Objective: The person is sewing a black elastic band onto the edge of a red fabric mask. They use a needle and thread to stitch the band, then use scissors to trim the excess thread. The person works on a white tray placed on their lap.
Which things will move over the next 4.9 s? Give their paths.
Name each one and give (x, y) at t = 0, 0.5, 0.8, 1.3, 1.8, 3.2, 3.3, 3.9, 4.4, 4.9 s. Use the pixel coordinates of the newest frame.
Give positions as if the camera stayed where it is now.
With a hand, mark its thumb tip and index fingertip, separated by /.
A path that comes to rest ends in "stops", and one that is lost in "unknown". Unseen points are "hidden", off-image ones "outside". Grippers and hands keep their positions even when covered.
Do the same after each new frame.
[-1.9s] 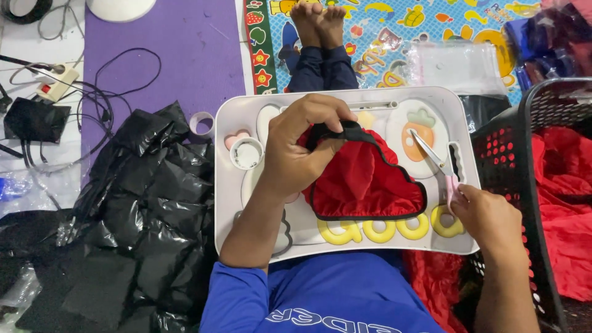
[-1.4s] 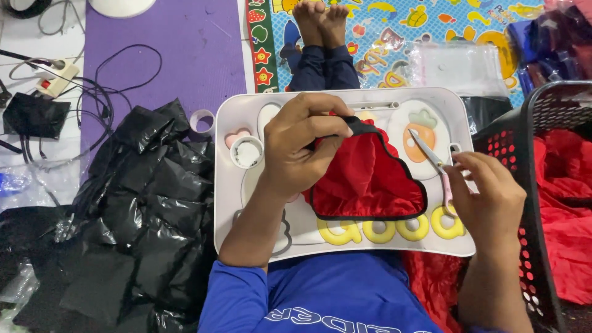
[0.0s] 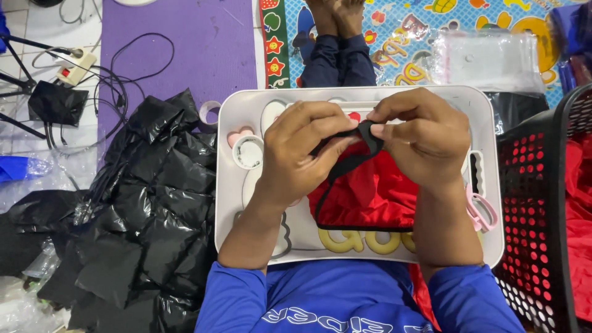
red fabric mask with black elastic: (365, 185) (367, 185) (365, 184) (368, 182) (368, 182) (369, 173) (372, 171) (374, 187) (376, 185) (372, 183)
left hand: (351, 139)/(351, 126) (351, 143)/(346, 143) (349, 137)/(341, 140) (348, 133)/(352, 109) (353, 135)/(361, 131) (335, 123)/(339, 115) (328, 121)/(333, 116) (330, 186)/(336, 182) (350, 149)/(355, 138) (351, 144)/(355, 128)
right hand: (370, 130)/(386, 141) (379, 136)/(379, 130) (403, 154)/(373, 130) (358, 136)/(374, 127) (360, 141)/(373, 126) (394, 120)/(405, 119) (400, 117)/(418, 119) (432, 192)/(426, 176) (390, 159)/(401, 146) (382, 142)/(388, 128)

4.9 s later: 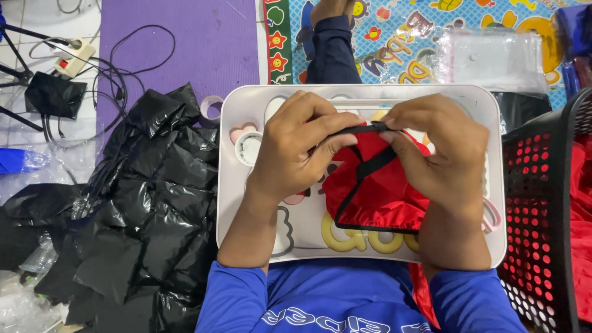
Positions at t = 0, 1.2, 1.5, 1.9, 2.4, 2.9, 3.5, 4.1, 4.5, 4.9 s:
red fabric mask with black elastic: (375, 180) (365, 176) (366, 175) (363, 176) (362, 176) (363, 178) (367, 181) (366, 181) (364, 185) (374, 183)
left hand: (355, 140)/(360, 123) (353, 132)/(341, 110) (342, 132)/(343, 105) (353, 134)/(355, 99) (354, 129)/(348, 116) (351, 123)/(337, 121) (358, 135)/(356, 125) (358, 139)/(357, 127) (355, 141)/(358, 132) (354, 136)/(354, 127)
right hand: (386, 138)/(393, 124) (380, 129)/(382, 122) (382, 126)/(386, 115) (384, 126)/(390, 111) (372, 125)/(372, 114) (362, 136)/(373, 126) (378, 132)/(373, 120) (388, 128)/(397, 119) (377, 134)/(380, 131) (431, 134)/(440, 126)

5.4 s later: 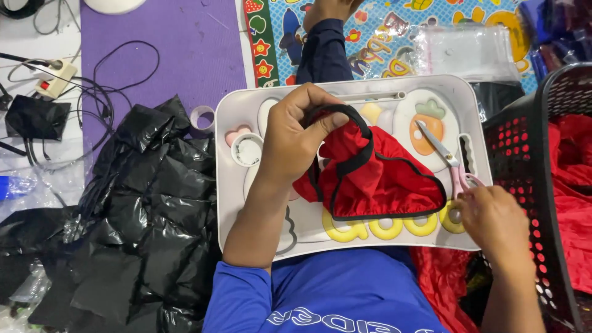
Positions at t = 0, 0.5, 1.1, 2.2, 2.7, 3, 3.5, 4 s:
pink-handled scissors: (452, 164) (452, 172) (463, 183) (418, 196) (426, 199) (429, 195) (404, 210) (412, 215)
left hand: (344, 120)/(339, 109) (347, 129)/(343, 115) (352, 129)/(346, 118) (358, 140)/(358, 128) (360, 140)/(358, 128) (359, 135)/(357, 123) (360, 139)/(357, 128) (358, 140)/(357, 130)
right hand: (463, 203)/(471, 194) (461, 200)/(474, 188) (468, 206)/(462, 195) (439, 201)/(446, 179) (437, 185)/(451, 181) (443, 195)/(459, 176) (448, 201)/(451, 180) (445, 194)/(457, 175)

